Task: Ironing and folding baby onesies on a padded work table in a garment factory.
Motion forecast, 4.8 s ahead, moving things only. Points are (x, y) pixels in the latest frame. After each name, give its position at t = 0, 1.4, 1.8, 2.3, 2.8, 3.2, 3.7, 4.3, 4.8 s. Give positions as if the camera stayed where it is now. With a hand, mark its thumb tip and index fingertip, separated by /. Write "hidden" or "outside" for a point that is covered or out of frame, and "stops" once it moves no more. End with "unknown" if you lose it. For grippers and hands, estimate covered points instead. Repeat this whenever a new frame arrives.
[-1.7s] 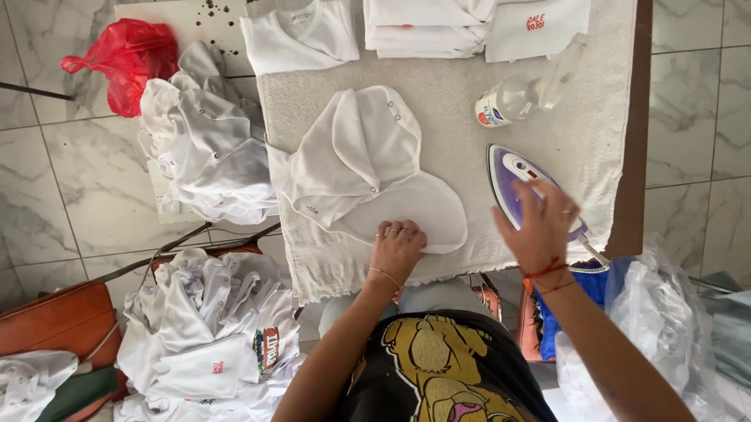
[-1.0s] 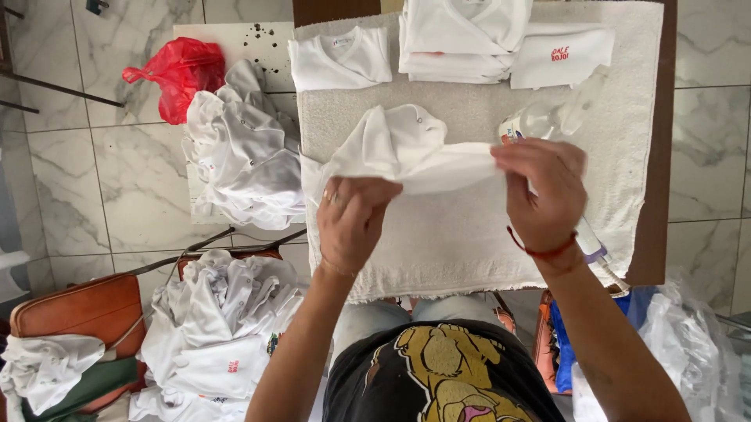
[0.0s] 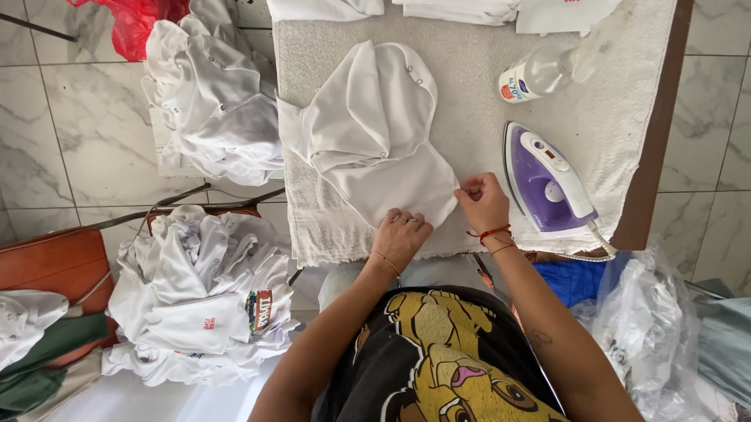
purple and white iron: (548, 182) (548, 182) (548, 182) (548, 182) (548, 182) (548, 182) (484, 278) (449, 261) (410, 270)
clear plastic spray bottle: (549, 70) (547, 69) (540, 237) (493, 320) (528, 170) (530, 89) stops
left hand: (422, 225)/(422, 231) (459, 259)/(461, 205) (413, 247)/(419, 237) (320, 246)/(329, 246) (372, 228)/(374, 220) (391, 217)/(381, 221) (390, 221)/(379, 224) (383, 242)/(388, 241) (374, 243)/(375, 232)
right hand: (457, 192)/(469, 186) (562, 39)/(594, 17) (507, 213)/(512, 197) (461, 296)/(467, 292) (535, 158)/(546, 141) (539, 123)/(608, 78) (482, 240)/(481, 208) (472, 225)/(458, 197) (437, 250)/(409, 232)

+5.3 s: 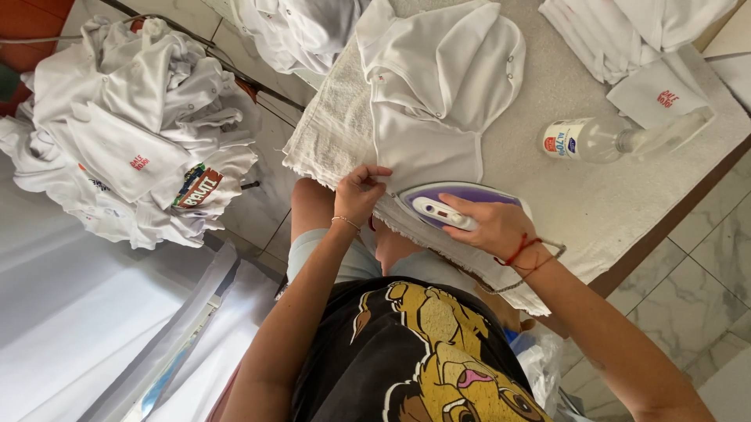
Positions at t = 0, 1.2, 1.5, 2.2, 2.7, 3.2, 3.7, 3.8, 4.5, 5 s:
white baby onesie with teddy bear print: (437, 103) (437, 101) (440, 96) (438, 98) (440, 97) (434, 101) (435, 96) (435, 95) (434, 72) (415, 183)
purple and white iron: (462, 211) (456, 210) (427, 195) (416, 187) (416, 187) (486, 197) (423, 148) (425, 149) (548, 239) (548, 239)
left hand: (382, 189)/(388, 174) (383, 132)/(391, 119) (379, 132)/(388, 118) (375, 113)/(379, 103) (379, 115)/(384, 104) (380, 113)/(384, 104) (371, 103)/(377, 89) (372, 106)/(376, 89) (436, 125)/(435, 121) (352, 106)/(348, 86)
right hand: (448, 230)/(440, 195) (445, 218)/(455, 184) (410, 205)/(421, 168) (402, 196)/(416, 163) (401, 194)/(414, 160) (483, 188)/(507, 169) (413, 152)/(425, 120) (416, 153)/(428, 121) (593, 186)/(618, 153) (478, 210)/(493, 198)

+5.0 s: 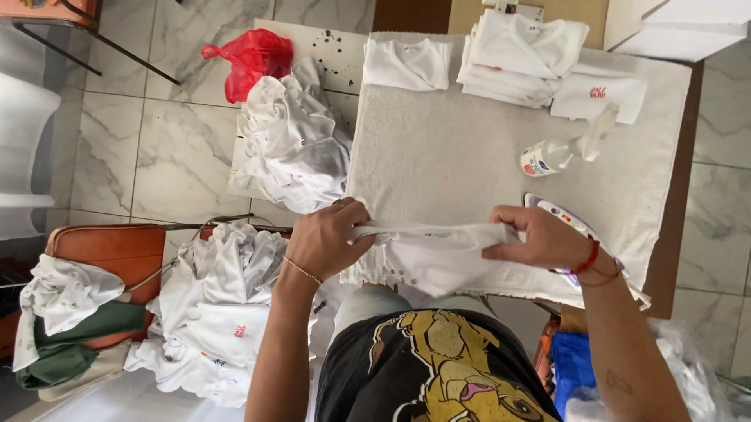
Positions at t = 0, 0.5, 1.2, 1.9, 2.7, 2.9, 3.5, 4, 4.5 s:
white baby onesie with teddy bear print: (437, 254) (433, 217) (423, 209) (441, 209) (446, 209) (446, 207) (443, 213) (448, 210) (442, 212)
left hand: (369, 235)/(361, 226) (387, 168)/(381, 158) (343, 202)/(335, 204) (391, 208)/(376, 188) (410, 236)/(396, 226) (425, 217)/(430, 208) (466, 213)/(470, 211) (478, 210)/(473, 206) (481, 200)/(479, 202)
right hand: (485, 256)/(492, 242) (497, 184)/(507, 173) (435, 248)/(432, 248) (464, 220)/(473, 213) (482, 230)/(486, 225) (485, 226)/(488, 225) (488, 211)/(491, 214) (491, 215)/(492, 210) (489, 216)/(486, 209)

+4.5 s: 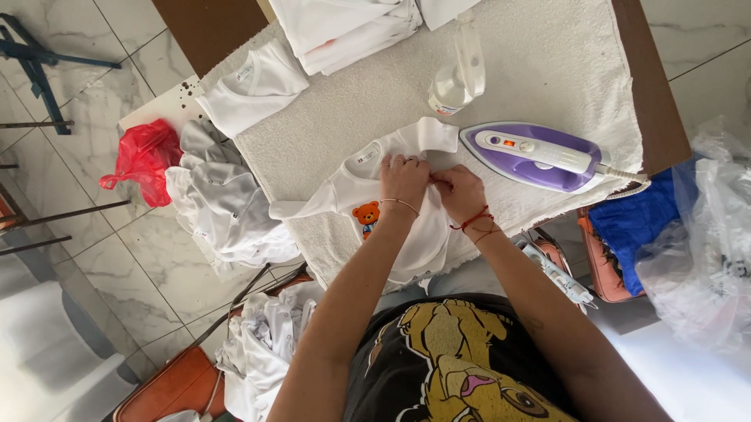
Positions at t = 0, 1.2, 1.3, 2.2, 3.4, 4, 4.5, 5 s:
purple and white iron: (534, 157) (534, 157) (534, 157) (534, 157) (534, 157) (534, 157) (527, 161) (505, 195)
left hand: (422, 169)/(422, 171) (426, 166)/(427, 165) (427, 166)/(426, 164) (422, 169)/(423, 162) (281, 228)/(277, 233) (282, 218)/(268, 218) (283, 223)/(269, 211) (299, 228)/(258, 228)
right hand: (439, 179)/(432, 175) (448, 179)/(438, 179) (448, 179)/(439, 179) (439, 185)/(438, 161) (331, 215)/(328, 206) (337, 219)/(315, 207) (445, 172)/(450, 167) (455, 219)/(459, 176)

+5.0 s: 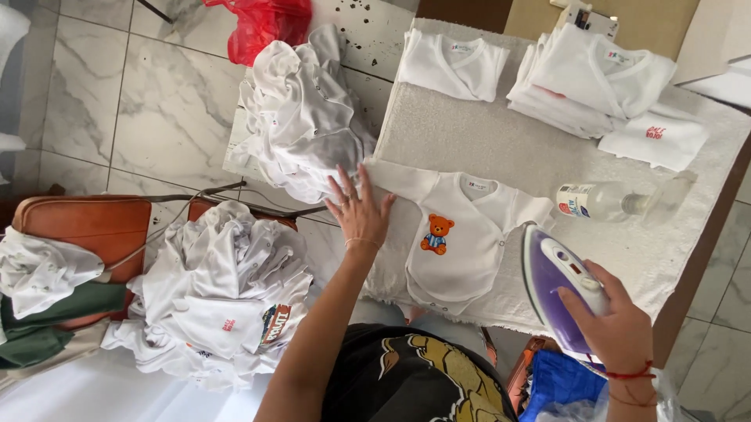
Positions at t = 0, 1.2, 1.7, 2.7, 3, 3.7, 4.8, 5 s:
white baby onesie with teddy bear print: (461, 238) (461, 238) (461, 238) (461, 238) (459, 223) stops
purple and white iron: (567, 299) (403, 168) (485, 216) (595, 298) stops
left hand: (394, 194)/(359, 165) (393, 256)/(384, 259) (401, 247)/(396, 246) (441, 205)/(443, 208) (430, 276)/(433, 277) (439, 259)/(434, 255) (433, 290)/(426, 285) (431, 291)/(425, 284)
right hand: (565, 293)/(586, 265) (373, 166)/(369, 137) (472, 228)/(492, 194) (467, 267)/(472, 263) (445, 302)/(449, 302) (447, 306)/(445, 303) (447, 293)/(449, 293) (449, 294)/(449, 293)

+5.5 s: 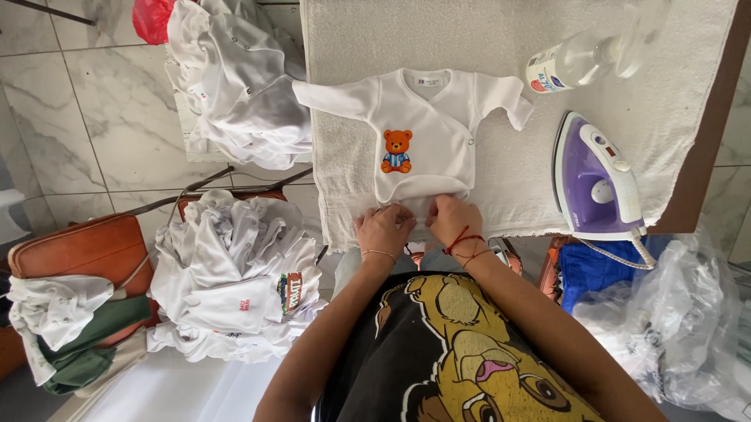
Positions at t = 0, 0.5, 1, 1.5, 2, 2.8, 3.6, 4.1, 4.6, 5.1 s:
white baby onesie with teddy bear print: (425, 143) (423, 143) (425, 145) (428, 152) (441, 147) (425, 165) stops
left hand: (412, 221)/(407, 218) (410, 223)/(402, 221) (414, 223)/(406, 219) (391, 198)/(375, 202) (346, 104)/(349, 115) (433, 240)/(445, 221) (406, 248)/(410, 247) (435, 246)/(428, 235) (426, 249)/(449, 225) (401, 209)/(416, 205)
right hand: (433, 217)/(435, 215) (437, 216)/(437, 215) (435, 220)/(436, 217) (511, 132)/(506, 138) (587, 125)/(589, 130) (520, 216)/(516, 218) (542, 198)/(535, 206) (491, 212)/(494, 210) (528, 206)/(524, 215) (448, 245)/(449, 236)

